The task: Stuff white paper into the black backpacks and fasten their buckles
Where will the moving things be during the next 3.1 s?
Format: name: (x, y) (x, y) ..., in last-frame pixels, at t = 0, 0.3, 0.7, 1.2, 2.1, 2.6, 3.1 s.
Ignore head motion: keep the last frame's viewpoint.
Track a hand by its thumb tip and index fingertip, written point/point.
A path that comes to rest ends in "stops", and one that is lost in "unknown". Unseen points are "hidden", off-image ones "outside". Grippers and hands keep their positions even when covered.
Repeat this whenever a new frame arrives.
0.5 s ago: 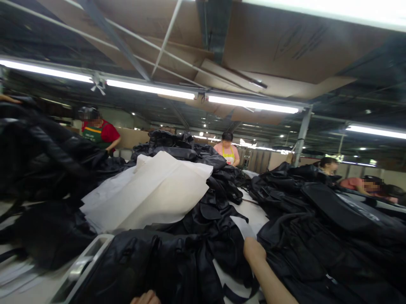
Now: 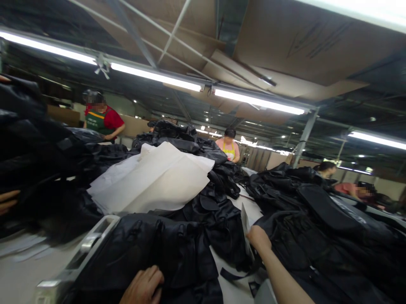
black backpack: (149, 262) (149, 278) (145, 295) (148, 301) outside outside outside
white paper sheet: (246, 226) (250, 229) (239, 232) (240, 226) (256, 229) (189, 284) outside
left hand: (154, 287)/(162, 284) (154, 289)/(161, 288) (153, 292)/(160, 291) outside/(174, 302) outside/(174, 298) outside outside/(147, 285)
right hand: (250, 234)/(250, 235) (255, 217)/(258, 225) (237, 232)/(243, 237) (251, 211)/(251, 215) (256, 220)/(254, 222) outside unknown

